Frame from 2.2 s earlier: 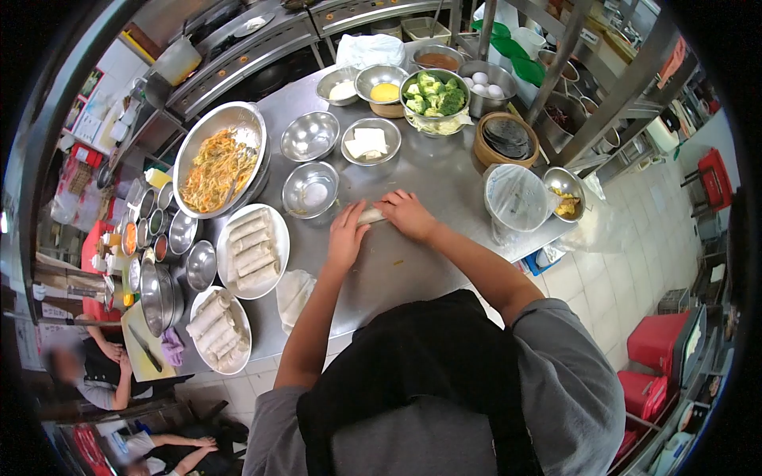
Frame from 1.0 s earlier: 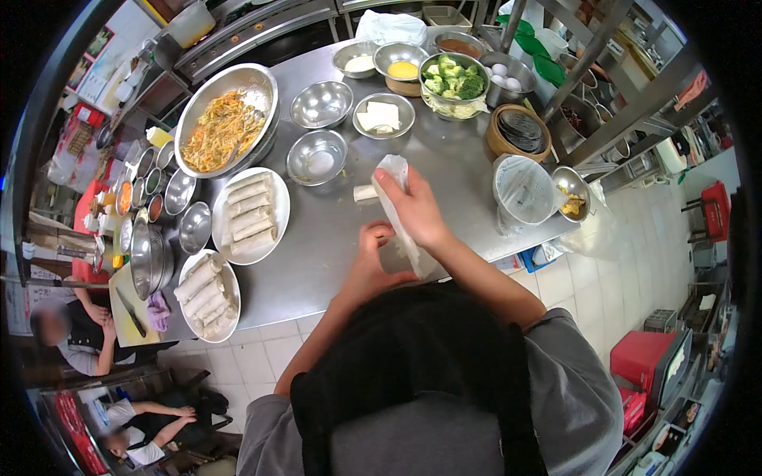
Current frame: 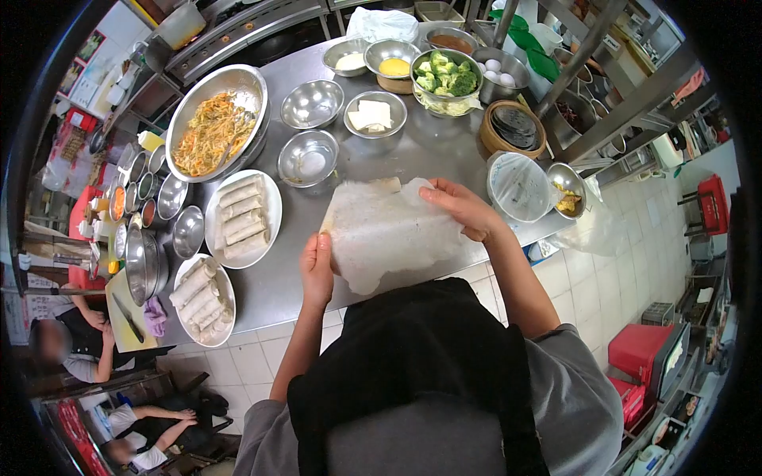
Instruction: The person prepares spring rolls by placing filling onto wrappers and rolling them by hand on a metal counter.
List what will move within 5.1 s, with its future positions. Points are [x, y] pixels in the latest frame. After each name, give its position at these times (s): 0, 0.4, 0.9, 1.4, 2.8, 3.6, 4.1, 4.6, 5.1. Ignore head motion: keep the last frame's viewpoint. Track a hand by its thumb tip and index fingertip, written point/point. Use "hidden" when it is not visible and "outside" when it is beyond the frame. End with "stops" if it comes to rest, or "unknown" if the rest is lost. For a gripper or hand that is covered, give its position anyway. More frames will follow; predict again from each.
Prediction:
spring roll: [374, 186] [374, 186] [368, 193] [399, 154] [414, 228] stops
thin round spring roll wrapper: [391, 236] [387, 243] [389, 248] [399, 226] [410, 210] [411, 216] stops
left hand: [323, 235]/[340, 239] [356, 262]/[338, 243] [368, 282]/[365, 257] [404, 245]/[387, 197] [411, 243]/[413, 219] [370, 236]/[359, 231] [391, 236]/[392, 220] [392, 235]/[399, 226] [386, 237]/[395, 230]
right hand: [424, 181]/[414, 194] [427, 232]/[429, 208] [373, 205]/[361, 184] [390, 168]/[390, 147] [421, 238]/[415, 211] [447, 226]/[450, 222] [453, 227]/[461, 224] [437, 225]/[436, 208] [437, 230]/[429, 219]

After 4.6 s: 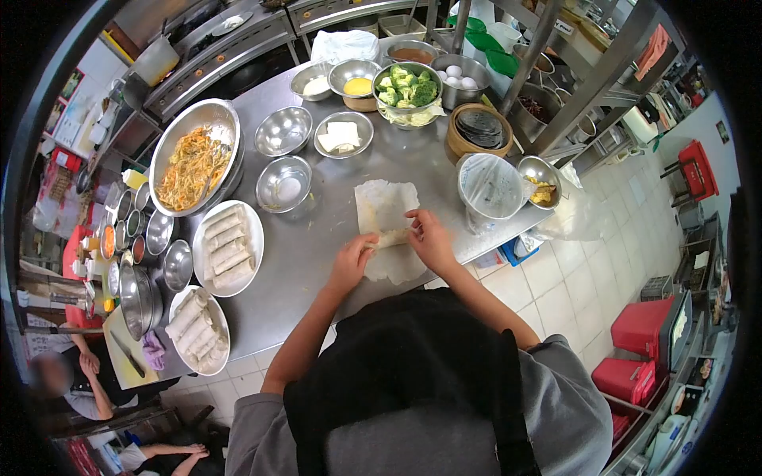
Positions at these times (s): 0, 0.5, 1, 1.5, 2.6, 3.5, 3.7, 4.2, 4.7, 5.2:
thin round spring roll wrapper: [389, 227] [388, 229] [387, 228] [387, 227] [388, 227] [388, 223] [387, 216] stops
left hand: [370, 249]/[375, 239] [364, 251]/[372, 244] [365, 270]/[378, 250] [373, 281]/[380, 249] [377, 285]/[377, 260] [366, 254]/[374, 240] [366, 243]/[369, 236] [360, 226]/[357, 223] [358, 223]/[357, 223] [361, 228]/[370, 222]
right hand: [412, 234]/[409, 217] [413, 238]/[403, 229] [410, 243]/[412, 237] [414, 245]/[411, 239] [417, 266]/[416, 256] [420, 258]/[412, 244] [417, 238]/[415, 233] [412, 221]/[415, 221] stops

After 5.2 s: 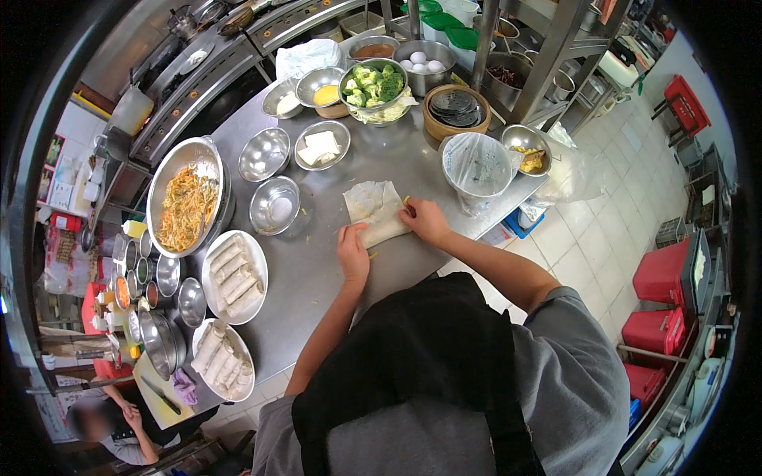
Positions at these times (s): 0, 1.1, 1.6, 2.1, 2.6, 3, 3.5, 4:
thin round spring roll wrapper: [376, 213] [381, 228] [380, 224] [378, 216] [378, 214] [378, 214] [377, 208] [373, 208]
left hand: [355, 234]/[363, 225] [366, 258]/[369, 251] [370, 261]/[376, 250] [365, 244]/[360, 238] [362, 233]/[349, 226] [359, 236]/[363, 226] [395, 233]/[390, 221] [397, 241]/[388, 222]
right hand: [401, 213]/[409, 212] [422, 242]/[413, 234] [421, 242]/[410, 235] [412, 230]/[409, 224] [401, 215]/[409, 218] [400, 215]/[409, 214] [402, 217]/[408, 213] [398, 226]/[398, 214]

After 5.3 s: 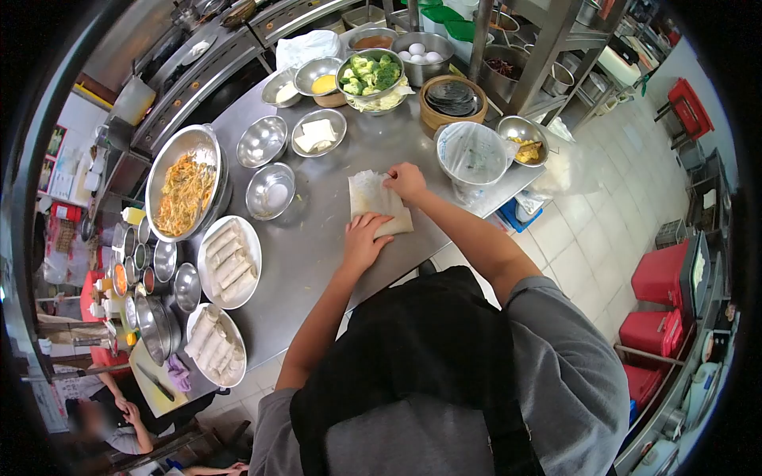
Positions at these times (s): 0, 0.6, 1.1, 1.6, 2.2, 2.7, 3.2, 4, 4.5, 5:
spring roll: [389, 225] [382, 226] [381, 230] [379, 229] [374, 229] [375, 225] [381, 221] [380, 220] [376, 219] [375, 216]
left hand: [392, 240]/[390, 219] [391, 240]/[385, 218] [385, 246]/[378, 220] [381, 244]/[378, 221] [368, 242]/[363, 226] [365, 233]/[363, 215] [380, 228]/[380, 214] [381, 229]/[377, 212] [377, 226]/[374, 206] [373, 230]/[371, 206]
right hand: [383, 185]/[389, 178] [391, 232]/[385, 211] [396, 242]/[391, 220] [395, 239]/[391, 221] [395, 238]/[390, 219] [393, 234]/[388, 218] [389, 235]/[384, 211] [384, 230]/[385, 210] [386, 229]/[383, 208] [386, 228]/[379, 206]

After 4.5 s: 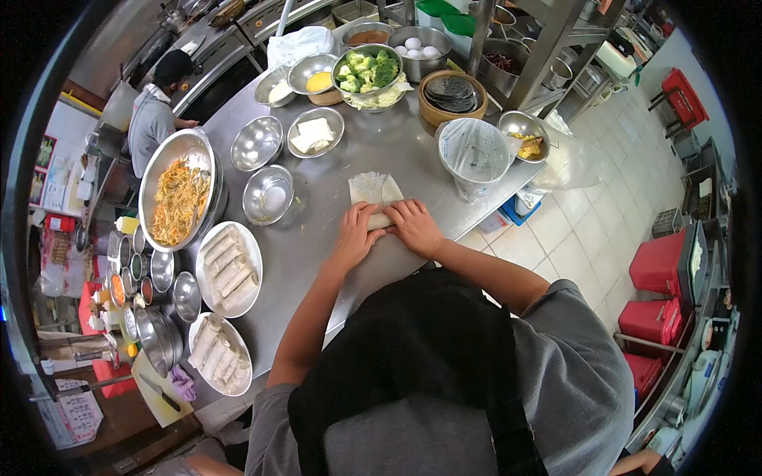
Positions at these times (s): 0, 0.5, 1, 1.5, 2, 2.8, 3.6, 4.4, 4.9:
spring roll: [379, 220] [378, 217] [376, 213] [376, 225] [367, 234] [365, 233] [375, 231] stops
thin round spring roll wrapper: [375, 198] [374, 196] [374, 197] [371, 212] [362, 223] [355, 228] [366, 224] stops
left hand: [380, 228]/[376, 207] [376, 231]/[374, 208] [367, 227]/[362, 207] [369, 241]/[361, 223] [358, 251]/[349, 236] [355, 252]/[354, 232] stops
right hand: [390, 231]/[386, 209] [390, 229]/[382, 207] [398, 221]/[390, 201] [399, 230]/[392, 214] [388, 236]/[385, 225] [280, 199]/[275, 200] [358, 212]/[340, 225] [282, 187]/[263, 192] [382, 194]/[359, 209]

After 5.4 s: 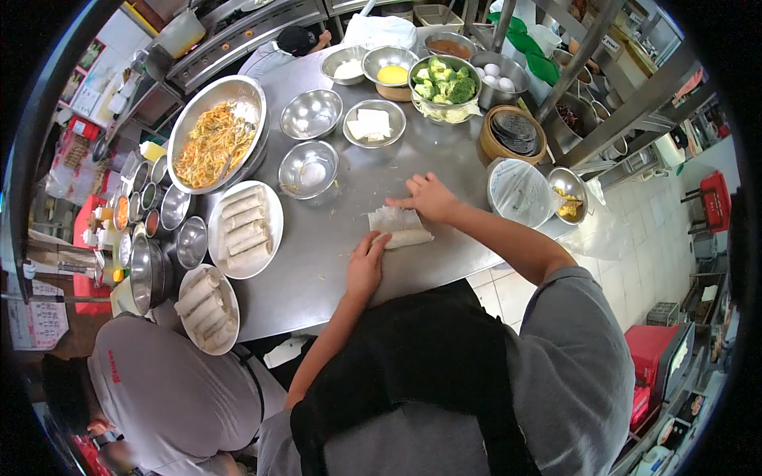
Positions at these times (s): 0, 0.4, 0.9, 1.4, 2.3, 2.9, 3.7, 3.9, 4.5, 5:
spring roll: [406, 239] [408, 237] [393, 233] [393, 225] [395, 211] [391, 190] [319, 233] [292, 253] [232, 267] [207, 337]
thin round spring roll wrapper: [400, 227] [400, 226] [392, 227] [393, 224] [395, 211] [391, 190] [319, 233] [292, 253] [232, 267] [207, 337]
left hand: [381, 249]/[387, 234] [388, 256]/[389, 237] [388, 244]/[387, 222] [391, 235]/[388, 212] [383, 222]/[385, 201] [375, 199]/[374, 179] [312, 227]/[318, 221] [279, 249]/[283, 242] [216, 266]/[222, 268] [195, 335]/[199, 340]
right hand: [413, 202]/[386, 205] [441, 219]/[414, 219] [411, 243]/[404, 227] [410, 234]/[403, 220] [408, 218]/[397, 201] [407, 200]/[400, 179] [331, 249]/[331, 231] [313, 267]/[313, 234] [370, 244]/[366, 230] [368, 239]/[362, 229]

